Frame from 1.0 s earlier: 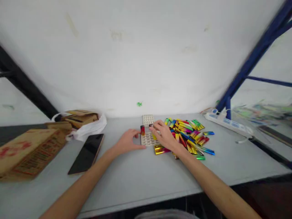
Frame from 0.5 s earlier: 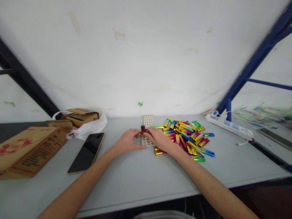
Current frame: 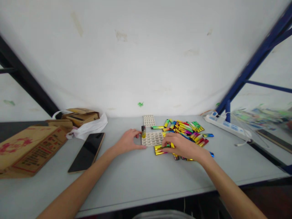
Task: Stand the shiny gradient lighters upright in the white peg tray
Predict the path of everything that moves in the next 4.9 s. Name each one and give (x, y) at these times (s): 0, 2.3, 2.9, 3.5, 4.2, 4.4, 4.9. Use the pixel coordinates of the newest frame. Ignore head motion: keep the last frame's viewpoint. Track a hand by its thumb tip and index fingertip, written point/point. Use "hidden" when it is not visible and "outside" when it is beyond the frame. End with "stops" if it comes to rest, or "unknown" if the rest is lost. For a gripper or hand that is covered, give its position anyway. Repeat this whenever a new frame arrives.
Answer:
magenta and gold lighter: (162, 151) hidden (149, 133) (144, 135) stops
magenta and gold lighter: hidden (185, 175) (185, 175) (185, 175) (183, 167) (186, 162) (163, 128)

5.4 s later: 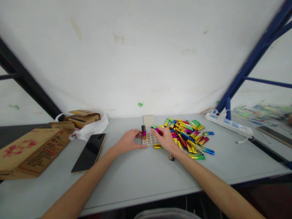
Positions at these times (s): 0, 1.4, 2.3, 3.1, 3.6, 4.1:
magenta and gold lighter: (159, 132) (145, 137) stops
green and gold lighter: (158, 146) (158, 146) (161, 146) (159, 130) (160, 129) (160, 132)
right hand: (151, 129)/(158, 136) (146, 137)/(149, 138) (165, 150)/(165, 146) (158, 123)/(158, 126) (160, 120)/(160, 133) (157, 123)/(159, 135)

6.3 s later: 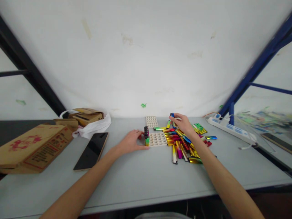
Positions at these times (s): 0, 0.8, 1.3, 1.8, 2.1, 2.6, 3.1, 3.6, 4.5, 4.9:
blue and gold lighter: (173, 119) (173, 130) (161, 132) (154, 132) stops
right hand: (169, 117)/(170, 119) (161, 127)/(165, 134) (155, 127)/(158, 133) (149, 134)/(152, 135) (158, 129)/(157, 128) (166, 124)/(167, 125) (167, 123)/(165, 122) unknown

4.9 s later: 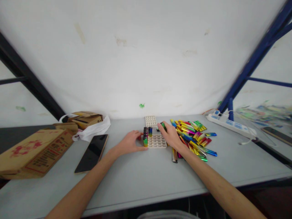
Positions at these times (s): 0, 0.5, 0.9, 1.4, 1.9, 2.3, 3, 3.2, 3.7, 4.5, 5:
green and gold lighter: (164, 127) (155, 133) (150, 133) stops
blue and gold lighter: hidden hidden hidden (173, 123) (167, 119) (163, 124) (162, 130) (162, 130) (163, 128) (153, 134) (150, 136)
right hand: (158, 125)/(160, 131) (151, 131)/(155, 135) (148, 134)/(153, 134) (172, 125)/(173, 122) (168, 118)/(168, 117) (166, 116)/(165, 120) (160, 123)/(163, 134) (160, 123)/(162, 134) (161, 122)/(164, 132) (152, 131)/(157, 136) (157, 127)/(159, 131)

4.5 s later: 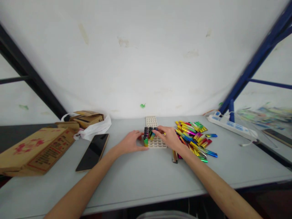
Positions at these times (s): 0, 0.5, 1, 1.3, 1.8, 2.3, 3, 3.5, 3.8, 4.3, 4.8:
green and gold lighter: (161, 130) (161, 130) (162, 130) (163, 127) (164, 126) (163, 126) (163, 128) (157, 139) (152, 139) stops
right hand: (152, 131)/(157, 136) (157, 127)/(160, 131) (164, 129)/(162, 128) (164, 127)/(162, 128) (161, 123)/(162, 122) (158, 124)/(161, 131) (156, 126)/(160, 133) (152, 135)/(159, 140) (148, 140)/(156, 142) (156, 132)/(161, 135) (178, 134)/(179, 135)

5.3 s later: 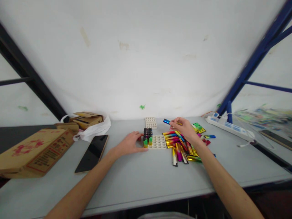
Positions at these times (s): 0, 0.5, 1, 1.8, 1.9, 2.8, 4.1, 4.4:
blue and gold lighter: (170, 123) (162, 129) (161, 132) (157, 137) (156, 141) (150, 143) stops
right hand: (170, 122)/(175, 124) (161, 127)/(159, 126) unknown

